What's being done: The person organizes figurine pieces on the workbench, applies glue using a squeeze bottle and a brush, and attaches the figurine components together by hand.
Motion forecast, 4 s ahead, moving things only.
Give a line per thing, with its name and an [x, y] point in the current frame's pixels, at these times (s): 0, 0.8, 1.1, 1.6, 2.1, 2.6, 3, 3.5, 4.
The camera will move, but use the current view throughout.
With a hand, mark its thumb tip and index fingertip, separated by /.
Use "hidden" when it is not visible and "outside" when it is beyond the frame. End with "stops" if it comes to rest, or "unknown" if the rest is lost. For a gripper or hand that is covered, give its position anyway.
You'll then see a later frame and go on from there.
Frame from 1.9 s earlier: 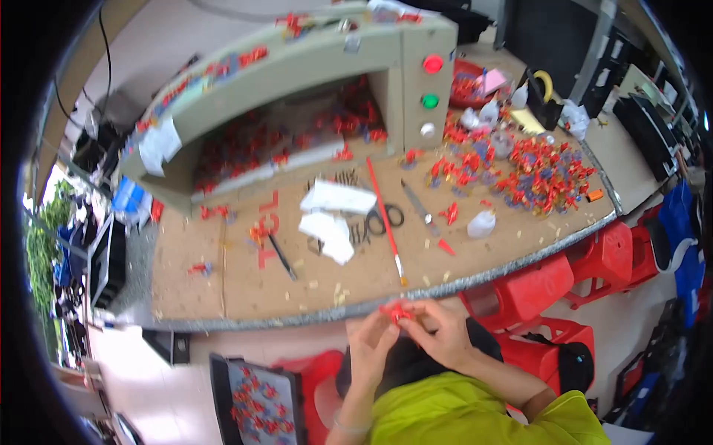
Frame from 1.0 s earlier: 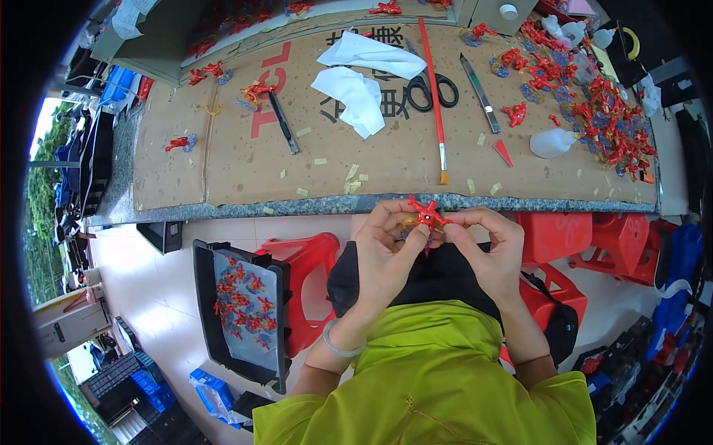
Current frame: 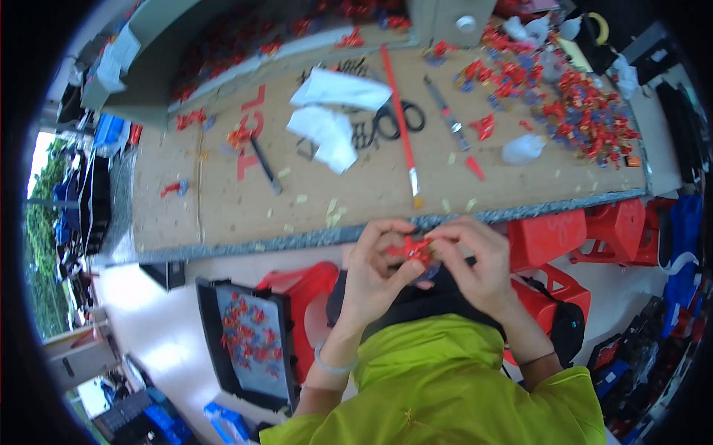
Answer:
red figurine with blue base: [417, 254] [291, 204] [284, 196] [281, 197] [290, 197] [298, 195] stops
bunch of red and blue figurines: hidden [590, 134] [590, 134] [590, 134] [590, 134] [586, 128] [587, 125] [589, 126] [600, 117]
left hand: [418, 264]/[409, 230] [294, 204]/[278, 190] [288, 195]/[271, 181] [289, 196]/[273, 182] [293, 196]/[277, 182] [299, 195]/[284, 181] stops
right hand: [438, 245]/[436, 238] [605, 197]/[605, 188] [619, 185]/[619, 177] [635, 141]/[631, 134] [575, 164]/[606, 117] [574, 157]/[584, 101] [580, 147]/[589, 104] [586, 146]/[589, 113] [598, 136]/[602, 103]

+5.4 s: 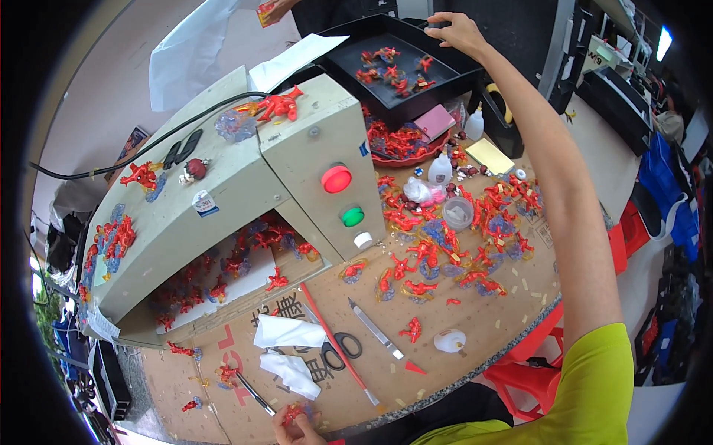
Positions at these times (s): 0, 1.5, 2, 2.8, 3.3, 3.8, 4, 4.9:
bunch of red and blue figurines: hidden [552, 189] [551, 184] [539, 127] [397, 61] hidden hidden hidden
red figurine with blue base: hidden hidden hidden hidden hidden [535, 171] [538, 172] [557, 173]
left hand: [299, 414]/[287, 407] [286, 405]/[273, 397] [287, 406]/[273, 396] [289, 410]/[275, 402] [296, 413]/[280, 405] [287, 408]/[273, 399] stops
right hand: [429, 30]/[433, 18] [542, 191]/[567, 178] [540, 192]/[555, 174] [536, 99]/[524, 106] [440, 32]/[438, 36] [540, 188]/[528, 155] [540, 193]/[530, 170] [554, 188]/[552, 165]

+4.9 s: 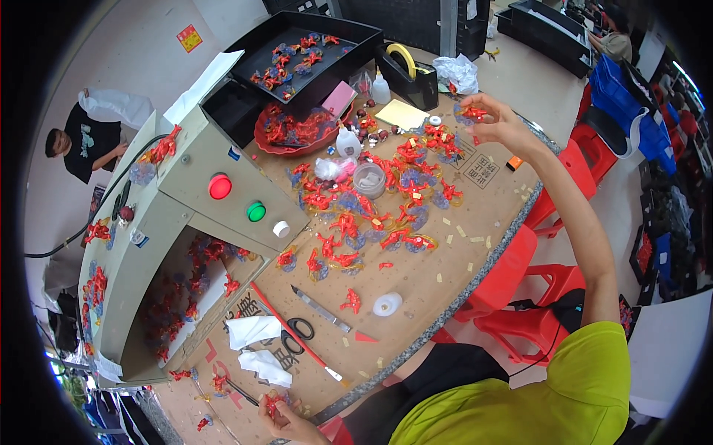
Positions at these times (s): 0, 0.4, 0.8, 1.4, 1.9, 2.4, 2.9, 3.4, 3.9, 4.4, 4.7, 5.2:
red figurine with blue base: [471, 113] [485, 127] [507, 118] [500, 127] stops
bunch of red and blue figurines: [439, 139] [439, 139] [439, 139] [439, 136] [434, 133] [430, 135] [444, 104] hidden hidden hidden hidden hidden
red figurine with blue base: hidden hidden hidden hidden hidden hidden hidden [408, 146] [412, 149] [432, 131] [427, 130] [404, 108]
right hand: [469, 129]/[463, 107] [478, 115]/[481, 108] [508, 95]/[498, 100] [442, 163]/[442, 118] [451, 158]/[434, 127] [437, 156]/[435, 130] [427, 109]/[425, 93] [340, 52]/[337, 47] [419, 158]/[410, 149] [447, 125]/[439, 120] [432, 138]/[423, 128] [405, 112]/[403, 86]

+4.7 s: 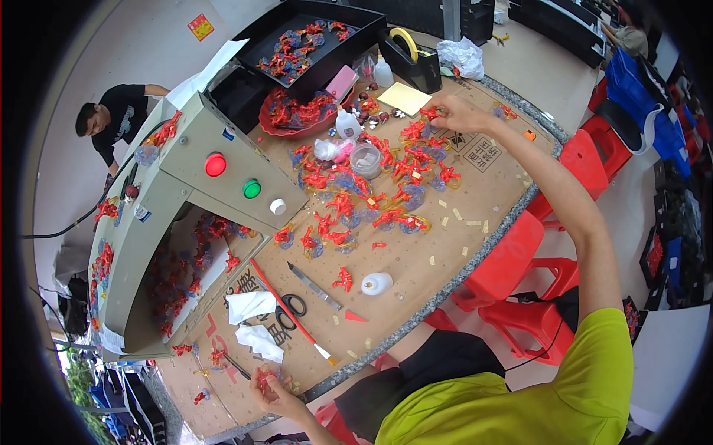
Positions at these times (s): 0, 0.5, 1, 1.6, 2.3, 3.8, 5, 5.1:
red figurine with blue base: [265, 380] [270, 380] [272, 381] [272, 378] [267, 383] [269, 377] [277, 381] [279, 376]
red figurine with blue base: [430, 113] [402, 90] [401, 108] [361, 71] hidden hidden hidden hidden
bunch of red and blue figurines: [400, 220] [400, 220] [400, 220] [400, 220] [400, 220] [403, 215] [323, 36] [332, 27]
right hand: [435, 121]/[426, 111] [403, 94]/[400, 68] [410, 115]/[411, 101] [370, 66]/[368, 61] [407, 82]/[402, 78] [405, 232]/[405, 201] [317, 39]/[331, 44] [319, 31]/[332, 36]

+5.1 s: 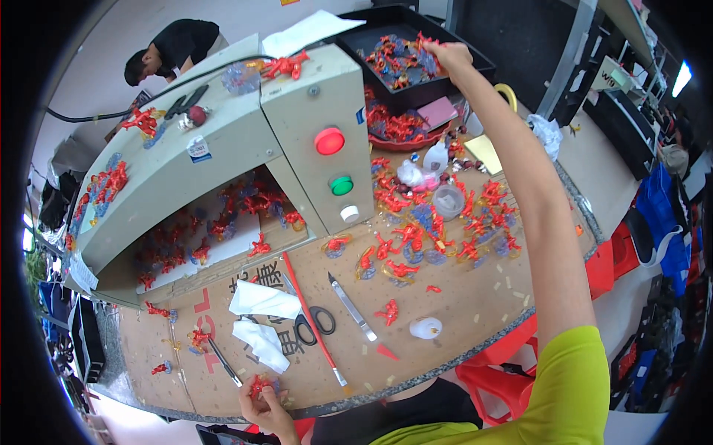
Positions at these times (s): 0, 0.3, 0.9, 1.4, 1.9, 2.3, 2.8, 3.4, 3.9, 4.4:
bunch of red and blue figurines: [429, 221] [429, 221] [420, 227] [452, 209] [402, 59] hidden hidden hidden hidden hidden
bunch of red and blue figurines: [492, 211] [492, 211] [492, 211] [492, 211] [492, 211] [492, 211] [483, 214] [506, 192] [519, 184] [522, 174]
right hand: [417, 53]/[426, 63] [416, 58]/[428, 61] [424, 258]/[419, 218] [441, 241]/[446, 212] [405, 44]/[412, 34] [477, 224]/[476, 186] [478, 237]/[467, 198] [505, 184]/[495, 166] [532, 174]/[509, 165] [533, 161]/[509, 151]

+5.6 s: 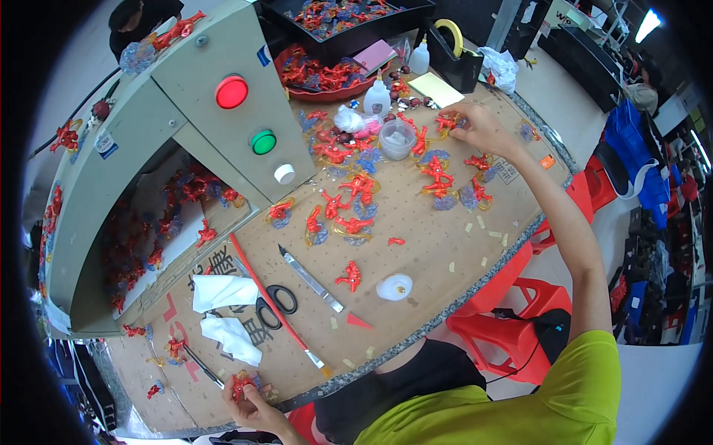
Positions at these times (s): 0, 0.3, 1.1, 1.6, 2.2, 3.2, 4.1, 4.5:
bunch of red and blue figurines: [439, 180] [439, 180] [439, 180] [443, 164] [454, 149] outside hidden hidden
red figurine with blue base: [476, 195] [476, 195] [476, 195] [476, 195] [476, 195] [476, 195] [490, 174] [514, 164]
right hand: [453, 132]/[444, 110] [475, 121]/[469, 116] [449, 220]/[448, 148] [442, 189]/[437, 149] [452, 164]/[447, 144] outside [474, 185]/[476, 162] [527, 151]/[506, 146]

